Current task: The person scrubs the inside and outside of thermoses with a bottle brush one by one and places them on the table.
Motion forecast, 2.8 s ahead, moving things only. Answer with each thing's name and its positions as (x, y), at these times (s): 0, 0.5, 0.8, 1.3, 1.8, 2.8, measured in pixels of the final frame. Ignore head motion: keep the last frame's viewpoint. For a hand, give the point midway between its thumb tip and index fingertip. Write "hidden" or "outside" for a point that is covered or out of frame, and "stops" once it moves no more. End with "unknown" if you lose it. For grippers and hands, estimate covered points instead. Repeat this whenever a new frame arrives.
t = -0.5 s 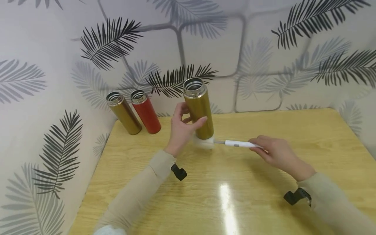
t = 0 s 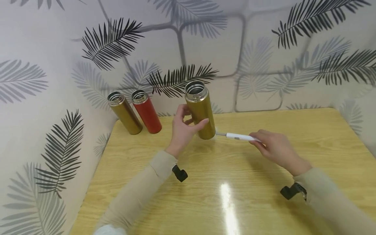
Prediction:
gold thermos: (201, 112) (179, 108) (173, 111) stops
white bottle brush: (230, 136) (238, 143) (251, 147) (253, 148) (255, 148) (304, 138)
left hand: (200, 112) (180, 108) (176, 111) (174, 111) (172, 113) (177, 141)
right hand: (245, 139) (253, 146) (265, 151) (267, 153) (269, 154) (312, 150)

